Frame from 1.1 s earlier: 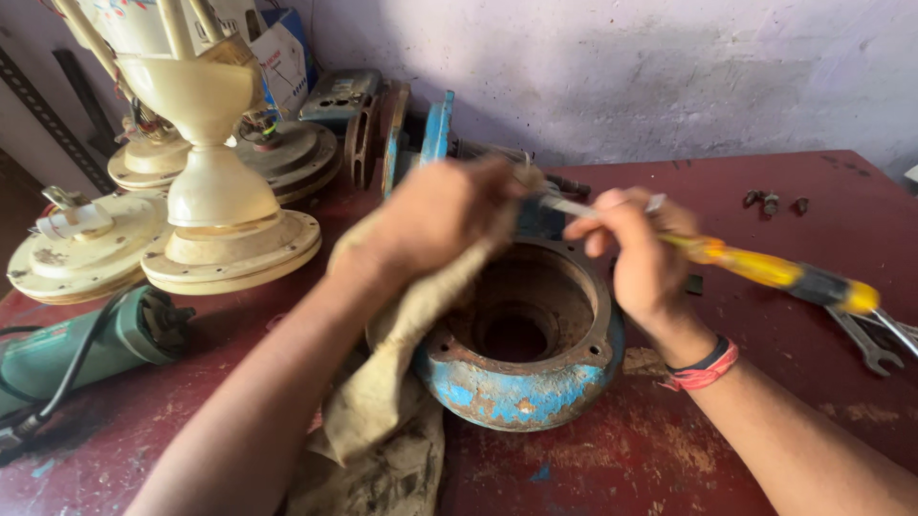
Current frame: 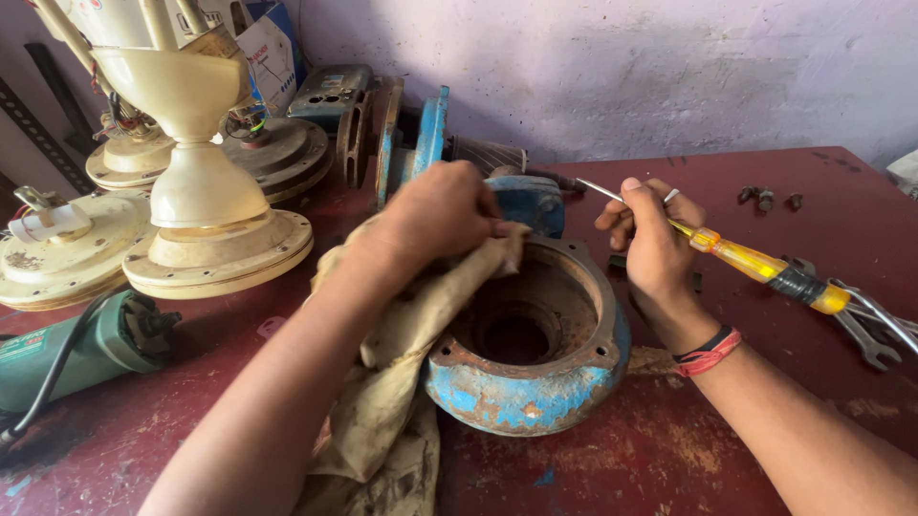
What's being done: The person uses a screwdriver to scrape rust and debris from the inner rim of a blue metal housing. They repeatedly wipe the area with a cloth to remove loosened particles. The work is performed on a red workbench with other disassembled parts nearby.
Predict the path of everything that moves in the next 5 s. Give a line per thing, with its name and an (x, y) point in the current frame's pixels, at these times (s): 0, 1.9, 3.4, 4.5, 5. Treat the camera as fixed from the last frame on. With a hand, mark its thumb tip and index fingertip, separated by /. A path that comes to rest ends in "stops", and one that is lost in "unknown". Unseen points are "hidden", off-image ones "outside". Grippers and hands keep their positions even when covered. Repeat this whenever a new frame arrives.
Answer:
yellow-handled screwdriver: (710, 242) (673, 254) (607, 162) (608, 163) (607, 170)
stained beige cloth: (394, 365) (235, 370) stops
left hand: (499, 229)/(490, 220) outside (519, 157)/(519, 168) (514, 152)/(510, 165) (515, 152)/(511, 166)
right hand: (634, 185)/(618, 210) (590, 206)/(583, 228) (523, 232)/(510, 224) stops

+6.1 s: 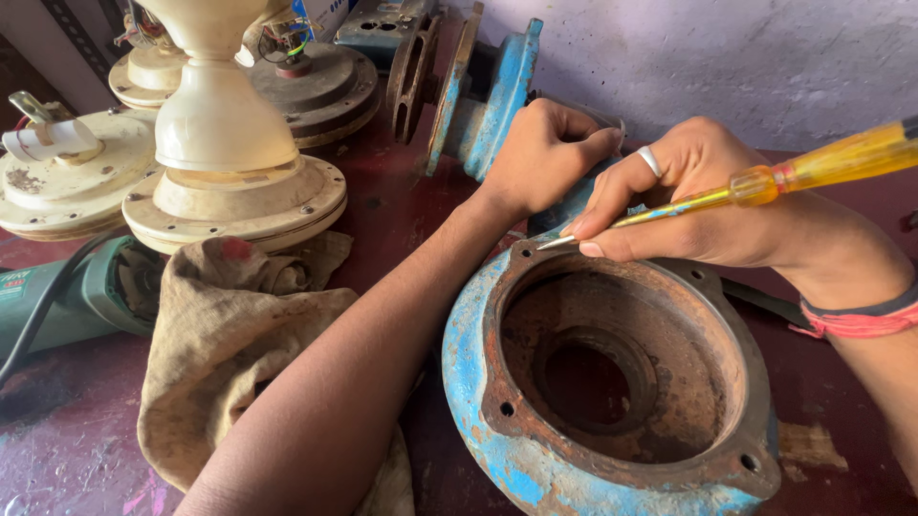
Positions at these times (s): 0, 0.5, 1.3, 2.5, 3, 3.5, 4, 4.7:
yellow-handled screwdriver: (756, 185) (779, 201) (757, 218) (700, 99) (712, 114) (712, 116) (706, 116) (694, 123)
left hand: (615, 133)/(605, 151) (619, 132)/(607, 149) (616, 132)/(598, 159) (611, 129)/(605, 145) (614, 130)/(611, 146) (621, 172)/(635, 168) (610, 172)/(631, 168) (606, 169)/(629, 166)
right hand: (607, 251)/(593, 240) (616, 258)/(612, 249) (579, 256)/(583, 247) (574, 233)/(577, 234) (573, 230)/(579, 232) (568, 236)/(574, 236) (566, 237)/(574, 240) (555, 246)/(568, 246)

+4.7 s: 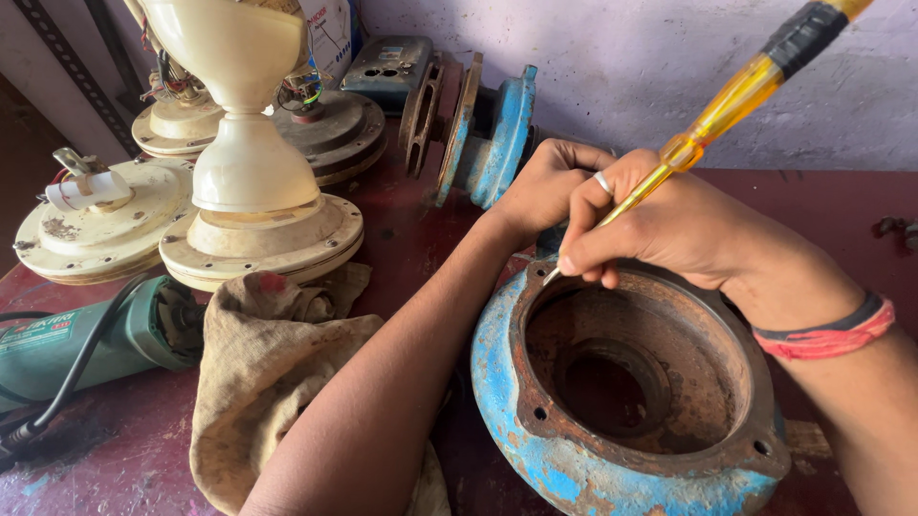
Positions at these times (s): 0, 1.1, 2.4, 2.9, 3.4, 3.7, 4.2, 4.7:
yellow-handled screwdriver: (683, 151) (677, 154) (714, 135) (691, 146) (693, 148) (724, 129) (708, 142) (718, 131)
right hand: (568, 261)/(580, 261) (566, 258)/(574, 261) (592, 240)/(601, 239) (586, 244)/(589, 241) (578, 241)/(586, 240) (605, 231)/(613, 229) (589, 237)/(597, 237) (599, 236)/(609, 236)

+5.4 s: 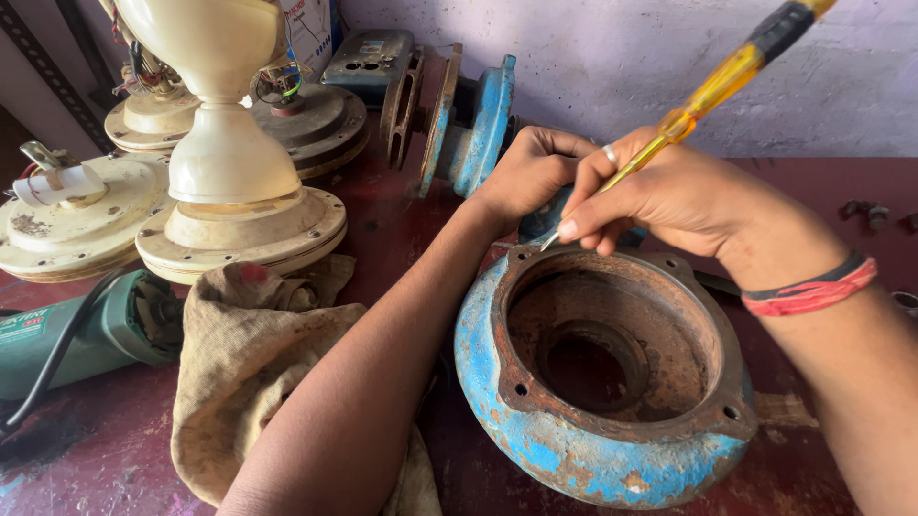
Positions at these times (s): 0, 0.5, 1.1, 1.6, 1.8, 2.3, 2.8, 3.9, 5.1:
yellow-handled screwdriver: (677, 125) (664, 131) (688, 129) (708, 131) (712, 145) (694, 158) (681, 172) (709, 146) (693, 178)
stained beige cloth: (255, 363) (255, 363) (255, 363) (255, 363) (255, 363) (370, 395) (412, 425) (354, 440) (281, 360)
left hand: (589, 171)/(608, 172) (589, 172)/(608, 172) (607, 163)/(604, 184) outside (440, 235)/(422, 245) (388, 243)/(401, 204) (516, 256)/(501, 251) (389, 349)/(370, 331) (554, 169)/(550, 156)
right hand: (564, 223)/(572, 223) (560, 232)/(566, 230) (566, 199)/(577, 203) (566, 208)/(576, 207) (563, 205)/(570, 205) (549, 225)/(560, 220) (549, 245)/(554, 240) (568, 177)/(580, 176) (555, 224)/(551, 212)

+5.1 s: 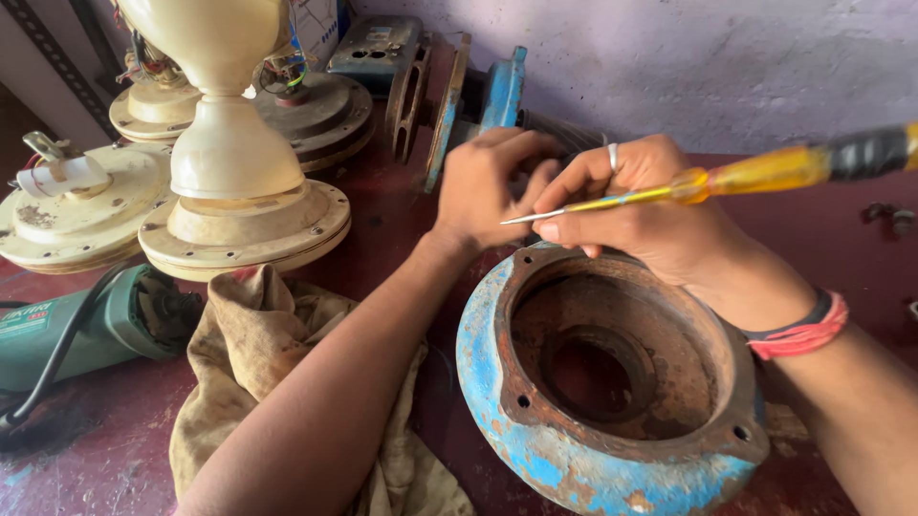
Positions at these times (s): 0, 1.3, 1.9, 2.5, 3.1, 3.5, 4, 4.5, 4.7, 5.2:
yellow-handled screwdriver: (693, 186) (717, 264) (739, 251) (736, 229) (732, 228) (751, 224) (743, 229) (735, 229) (719, 239) (727, 224)
left hand: (553, 171)/(550, 157) (578, 181)/(565, 173) (578, 180)/(565, 172) (577, 179)/(564, 170) (578, 179)/(567, 171) (576, 178)/(566, 170) (578, 178)/(567, 170) (599, 166)/(597, 163) stops
right hand: (551, 229)/(547, 216) (582, 268)/(576, 262) (580, 263)/(582, 267) (581, 256)/(585, 254) (584, 255)/(586, 252) (584, 252)/(592, 255) (585, 252)/(585, 253) (583, 253)/(582, 251) (576, 255)/(576, 249) (576, 255)/(574, 245)

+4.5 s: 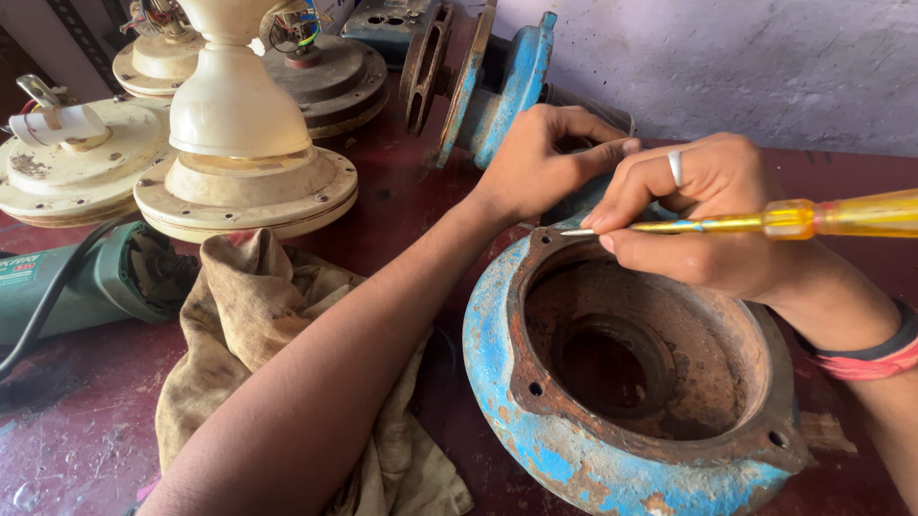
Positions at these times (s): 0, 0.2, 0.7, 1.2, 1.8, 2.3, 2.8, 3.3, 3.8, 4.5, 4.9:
yellow-handled screwdriver: (789, 219) (768, 229) (777, 214) (778, 205) (767, 199) (769, 186) (793, 195) (771, 163) (771, 138) (769, 135) (761, 141)
right hand: (613, 240)/(612, 237) (604, 241)/(605, 235) (603, 242)/(602, 231) (600, 241)/(595, 224) (600, 239)/(590, 225) (597, 233)/(587, 220) (613, 240)/(602, 230) (588, 224)/(592, 227) (592, 219)/(598, 227) (585, 220)/(613, 233) (581, 220)/(602, 235)

